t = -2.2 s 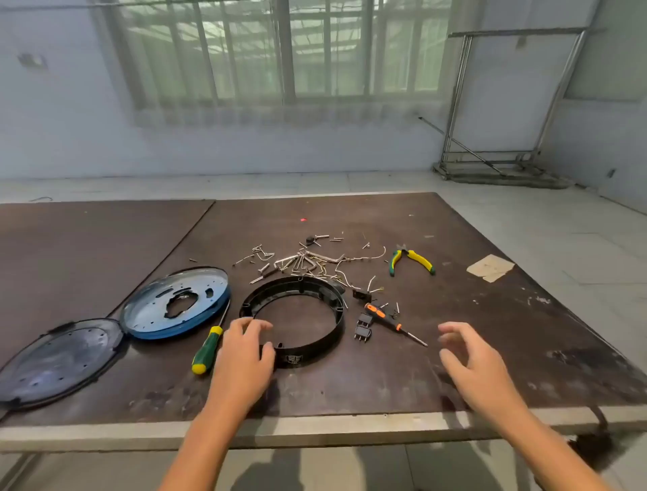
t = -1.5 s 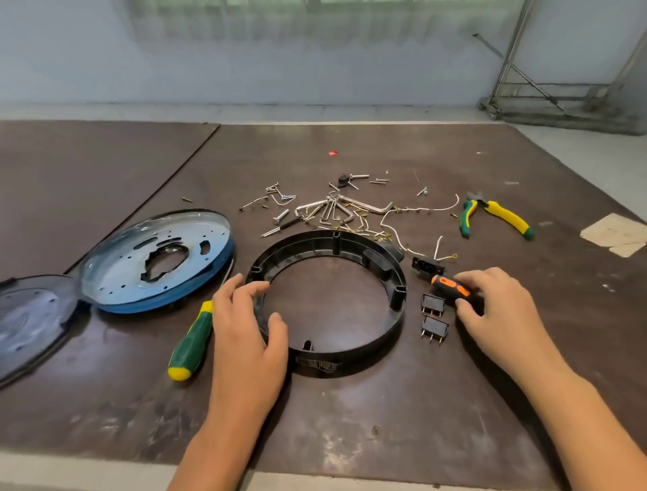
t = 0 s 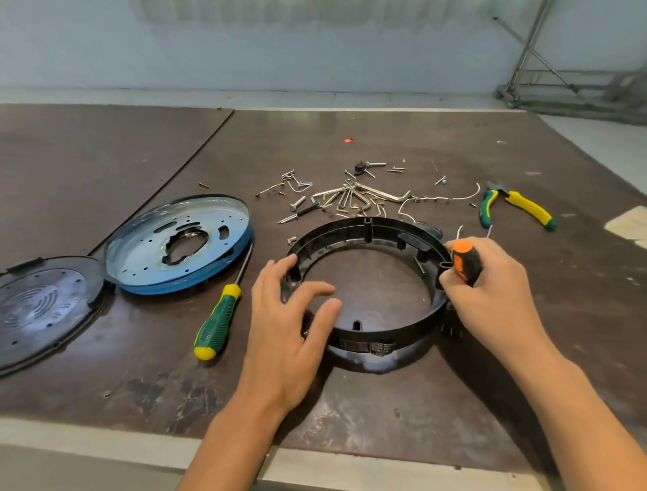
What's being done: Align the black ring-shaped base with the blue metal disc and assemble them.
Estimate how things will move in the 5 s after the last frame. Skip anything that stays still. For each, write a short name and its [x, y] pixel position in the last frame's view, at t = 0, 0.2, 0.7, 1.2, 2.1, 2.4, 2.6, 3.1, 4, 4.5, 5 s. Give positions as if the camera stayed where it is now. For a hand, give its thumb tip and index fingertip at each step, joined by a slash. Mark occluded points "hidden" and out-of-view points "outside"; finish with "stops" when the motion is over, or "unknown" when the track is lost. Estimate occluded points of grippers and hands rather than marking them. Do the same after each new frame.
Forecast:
black ring-shaped plastic base: [366, 286] [363, 283] [321, 238] [287, 220] [300, 222] [369, 244] [368, 251] [348, 243] [291, 209] [332, 261] [353, 280]
orange and black screwdriver: [468, 267] [466, 268] [514, 254] [452, 272] [454, 269] [493, 253] [484, 260] [461, 266] [458, 268] [443, 298] [442, 298]
left hand: [336, 299]/[339, 294] [384, 347]/[365, 330] [277, 264]/[289, 273] [226, 240]/[250, 252] [269, 252]/[285, 254] [349, 308]/[358, 310] [355, 329]/[373, 323] [399, 287]/[383, 215] [246, 218]/[241, 184] [376, 311]/[384, 280] [360, 340]/[371, 311]
right hand: [448, 277]/[444, 263] [446, 279]/[436, 256] [472, 231]/[480, 252] [410, 266]/[412, 261] [415, 258]/[406, 244] [467, 217]/[435, 223] [441, 238]/[425, 237] [391, 270]/[407, 260] [407, 254]/[384, 227] [392, 297]/[398, 321] [395, 300]/[394, 309]

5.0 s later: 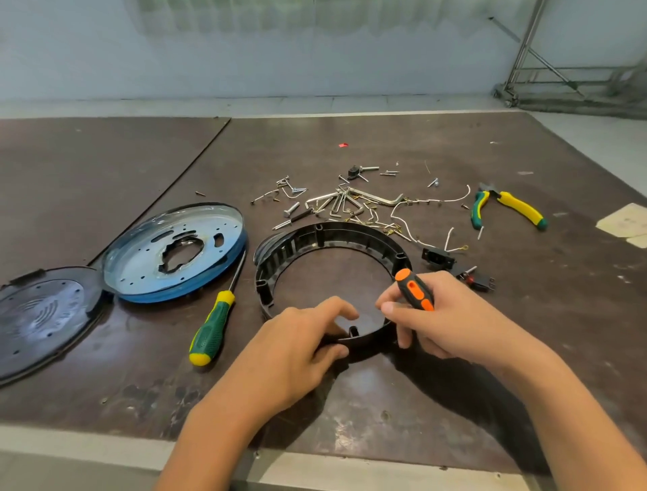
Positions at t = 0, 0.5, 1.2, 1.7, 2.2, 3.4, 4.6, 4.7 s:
black ring-shaped plastic base: [333, 286] [328, 294] [339, 303] stops
blue metal disc: [175, 252] [163, 250] [186, 185] [340, 193] [334, 232] [344, 281] stops
orange and black screwdriver: [424, 302] [413, 329] [434, 304] [470, 263] [456, 270] [515, 269] [495, 281] [494, 280]
left hand: [348, 344]/[358, 315] [222, 277]/[224, 260] [197, 281]/[213, 263] [296, 294]/[321, 291] [337, 329]/[345, 309] [350, 362]/[345, 356] stops
right hand: [382, 304]/[380, 312] [371, 337]/[366, 334] [389, 301]/[374, 294] [428, 236]/[424, 255] [416, 265]/[412, 278] [494, 275]/[497, 275] [478, 283]/[481, 283] [477, 281]/[480, 281]

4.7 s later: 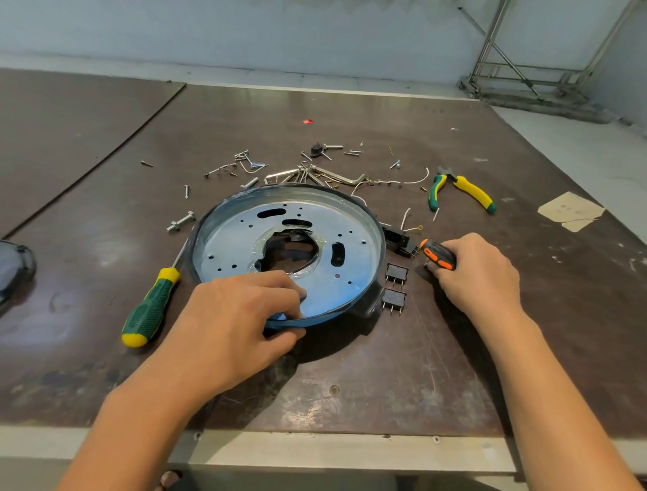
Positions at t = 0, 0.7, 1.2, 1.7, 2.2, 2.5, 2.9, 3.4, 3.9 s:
orange and black screwdriver: [445, 259] [354, 266] [333, 282] [337, 309] [395, 269] [395, 262] [396, 260] [398, 274] [395, 281]
small silver screw: hidden [310, 298] hidden hidden hidden [296, 316] [295, 316] hidden hidden
left hand: [300, 334]/[296, 330] [305, 333]/[285, 328] [305, 336]/[284, 324] [302, 337]/[311, 308] [292, 314]/[294, 302] [295, 301]/[290, 300] [289, 295]/[284, 297] [295, 317]/[295, 316] [297, 328]/[299, 321]
right hand: [430, 260]/[432, 260] [310, 281]/[314, 273] [291, 295]/[312, 298] [296, 327]/[307, 320] [349, 288]/[350, 273] [352, 278]/[353, 263] [351, 277]/[353, 264] [358, 299]/[357, 285] [355, 306]/[358, 301]

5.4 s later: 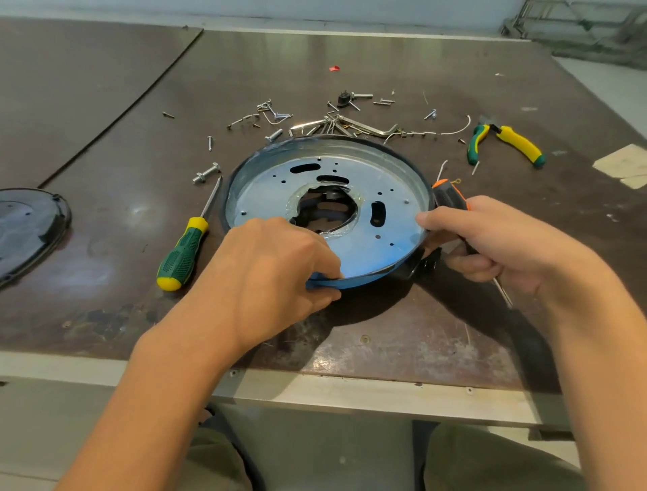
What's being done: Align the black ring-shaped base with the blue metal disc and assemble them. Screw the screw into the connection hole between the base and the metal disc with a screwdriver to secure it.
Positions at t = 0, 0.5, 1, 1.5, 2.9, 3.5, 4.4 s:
orange and black screwdriver: [466, 229] [477, 221] [475, 219] [505, 157] [379, 196] [375, 201] [372, 209]
left hand: [342, 287]/[342, 272] [339, 311]/[343, 287] [329, 309]/[324, 298] [331, 309]/[345, 286] [337, 307]/[341, 291] stops
right hand: [416, 219]/[418, 239] [426, 223]/[432, 248] [420, 220]/[429, 247] [456, 134]/[468, 184] [392, 155]/[363, 139] [379, 171]/[358, 152] [388, 132]/[361, 136]

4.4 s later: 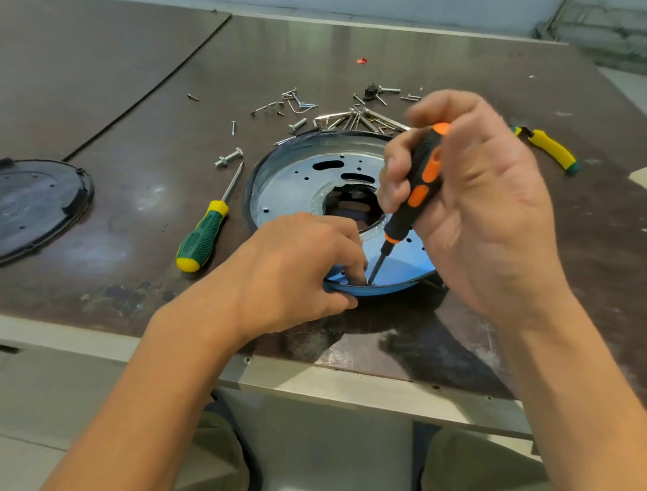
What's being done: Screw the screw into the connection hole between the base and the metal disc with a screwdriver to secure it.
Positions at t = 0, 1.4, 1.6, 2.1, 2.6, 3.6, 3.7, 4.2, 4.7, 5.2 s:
orange and black screwdriver: [410, 200] [411, 200] [410, 206] [409, 206] [404, 206] [408, 201] [409, 201] [428, 209] [407, 200] [412, 193]
left hand: [361, 302]/[361, 288] [361, 300]/[359, 285] [364, 300]/[364, 283] [362, 302]/[363, 284] [361, 304]/[360, 286] [389, 254]/[386, 256] [393, 250]/[385, 260] [398, 253]/[387, 261] [395, 251]/[379, 261] [397, 245]/[375, 257]
right hand: [438, 118]/[406, 122] [446, 122]/[394, 126] [434, 149]/[408, 140] [423, 154]/[406, 140] [421, 148]/[392, 149] [443, 122]/[380, 127] [447, 129]/[386, 128] [435, 123]/[416, 144] [442, 149]/[384, 140] [440, 129]/[411, 117]

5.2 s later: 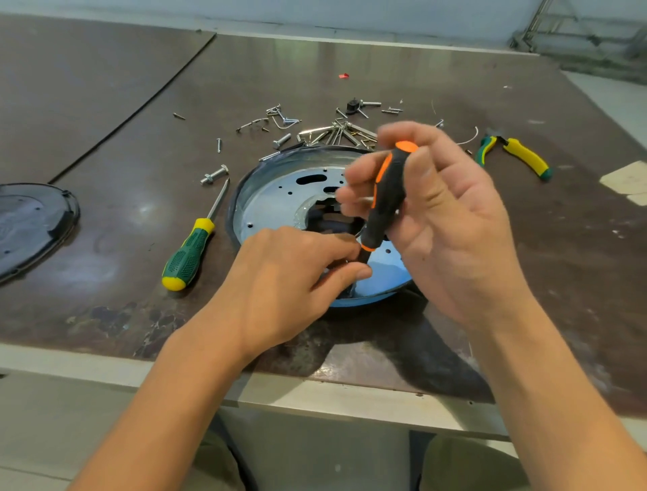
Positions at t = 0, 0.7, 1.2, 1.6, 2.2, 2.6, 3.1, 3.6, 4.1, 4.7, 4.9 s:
orange and black screwdriver: [382, 211] [373, 216] [366, 214] [368, 218] [370, 222] [357, 219] [362, 224] [351, 226] [362, 232] [374, 222] [371, 229]
left hand: [373, 258]/[355, 270] [367, 256]/[360, 271] [371, 253]/[359, 274] [371, 276]/[345, 282] [334, 308]/[335, 287] [336, 308]/[345, 280] [338, 308]/[350, 280] [339, 306]/[352, 275] [337, 308]/[348, 283] [337, 308]/[338, 290] [337, 310]/[343, 290]
right hand: [403, 151]/[378, 140] [386, 169]/[342, 151] [381, 175]/[338, 153] [354, 197]/[359, 191] [356, 237]/[375, 200] [336, 235]/[349, 197] [352, 232]/[363, 198] [324, 235]/[365, 200] [321, 206]/[392, 184] [350, 220]/[374, 199] [340, 222]/[380, 187]

